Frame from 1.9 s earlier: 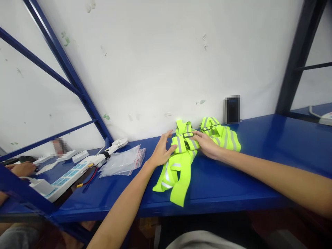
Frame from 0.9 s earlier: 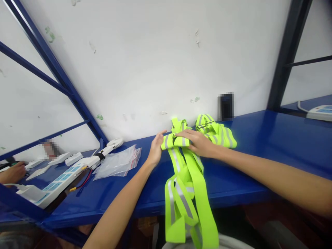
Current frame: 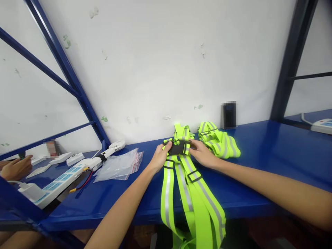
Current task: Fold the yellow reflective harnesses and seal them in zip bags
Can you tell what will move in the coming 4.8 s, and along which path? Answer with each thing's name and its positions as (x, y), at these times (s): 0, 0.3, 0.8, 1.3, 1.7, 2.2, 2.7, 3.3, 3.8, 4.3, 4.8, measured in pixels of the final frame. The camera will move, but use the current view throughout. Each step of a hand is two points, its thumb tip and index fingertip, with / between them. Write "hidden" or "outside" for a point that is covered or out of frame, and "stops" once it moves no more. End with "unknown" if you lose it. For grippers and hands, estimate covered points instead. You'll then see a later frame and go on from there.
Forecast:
yellow reflective harness: (187, 180) (188, 182) (189, 181) (189, 179) (186, 175) (182, 175) (184, 175) (187, 177) (186, 179) stops
left hand: (171, 142)/(176, 146) (175, 152)/(179, 142) (177, 148)/(176, 144) (179, 148)/(179, 140) (179, 149)/(179, 141) (176, 150)/(176, 144) (176, 150)/(178, 145) (182, 154)/(179, 141) stops

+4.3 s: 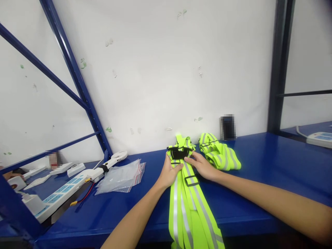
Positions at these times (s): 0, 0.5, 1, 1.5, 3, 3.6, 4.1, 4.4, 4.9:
left hand: (183, 164)/(177, 152) (185, 165)/(180, 152) (186, 164)/(186, 158) (187, 166)/(187, 159) (187, 167)/(181, 157) (176, 165)/(173, 151) (176, 156)/(172, 151) (179, 158)/(174, 149) (180, 160)/(177, 154)
right hand: (185, 159)/(181, 156) (188, 156)/(186, 152) (187, 158)/(183, 153) (188, 159)/(184, 155) (187, 157)/(185, 145) (188, 158)/(185, 156) (188, 158)/(185, 157) (186, 158)/(182, 150) (186, 164)/(181, 150)

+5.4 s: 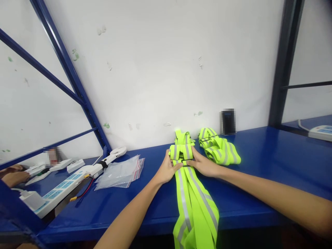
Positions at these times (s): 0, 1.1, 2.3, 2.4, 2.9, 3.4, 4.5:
yellow reflective harness: (191, 187) (192, 188) (186, 184) (186, 184) (182, 183) (177, 183) (179, 171)
left hand: (184, 164)/(178, 152) (176, 152)/(178, 149) (181, 159)/(177, 150) (181, 160)/(177, 150) (176, 156)/(174, 148) (176, 155)/(178, 152) (179, 154)/(177, 148)

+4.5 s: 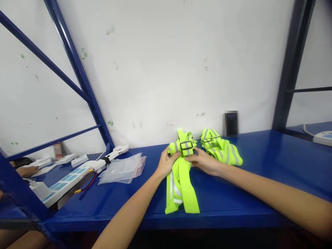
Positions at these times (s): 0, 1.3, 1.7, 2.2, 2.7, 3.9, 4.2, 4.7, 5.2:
yellow reflective harness: (181, 170) (182, 171) (181, 170) (182, 173) (176, 167) (186, 159) (187, 159) (189, 151) (189, 149)
left hand: (181, 153)/(179, 147) (189, 167)/(190, 163) (190, 168)/(191, 165) (187, 164)/(186, 156) (179, 157)/(182, 152) (185, 156)/(187, 160) (185, 157)/(190, 162) (189, 158)/(190, 161) (189, 157)/(188, 158)
right hand: (185, 160)/(183, 151) (188, 151)/(187, 148) (190, 155)/(184, 138) (192, 160)/(179, 157) (188, 171)/(178, 154) (189, 154)/(191, 144) (190, 154)/(192, 144) (192, 149)/(197, 142) (192, 147)/(197, 138)

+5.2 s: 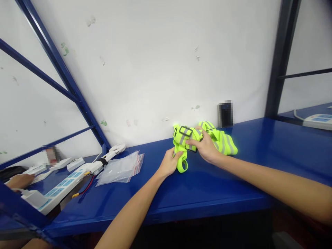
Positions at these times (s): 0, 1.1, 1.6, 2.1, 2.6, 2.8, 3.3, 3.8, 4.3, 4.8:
yellow reflective harness: (184, 143) (186, 142) (186, 143) (185, 143) (181, 154) (179, 154) (180, 159) (180, 151) (181, 154) (182, 150)
left hand: (184, 151)/(184, 152) (186, 155)/(181, 147) (186, 155)/(182, 149) (186, 159)/(183, 150) (187, 161)/(186, 159) (185, 160)/(185, 157) (179, 158)/(173, 145) (178, 160)/(179, 144) (173, 147)/(181, 149) (186, 156)/(180, 153)
right hand: (187, 141)/(192, 132) (189, 138)/(194, 130) (189, 137)/(194, 128) (187, 138)/(191, 130) (187, 153)/(175, 145) (187, 154)/(174, 150) (186, 171)/(175, 149) (180, 143)/(178, 145) (178, 148)/(179, 150) (182, 142)/(182, 137)

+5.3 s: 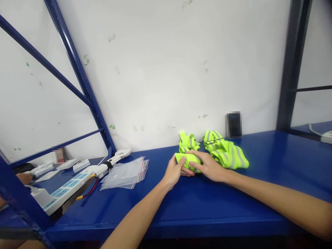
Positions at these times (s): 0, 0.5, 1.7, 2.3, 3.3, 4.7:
yellow reflective harness: (187, 162) (185, 159) (188, 163) (186, 164) (189, 154) (187, 162)
clear zip bag: (124, 173) (124, 173) (124, 173) (132, 170) (166, 152) (162, 164)
left hand: (186, 156)/(185, 157) (187, 159)/(180, 159) (173, 158)/(171, 148) (147, 171)/(148, 153) (185, 166)/(183, 148) (189, 168)/(183, 163)
right hand: (189, 163)/(184, 153) (193, 164)/(181, 155) (194, 166)/(181, 160) (193, 168)/(181, 159) (197, 158)/(183, 155) (193, 166)/(186, 158)

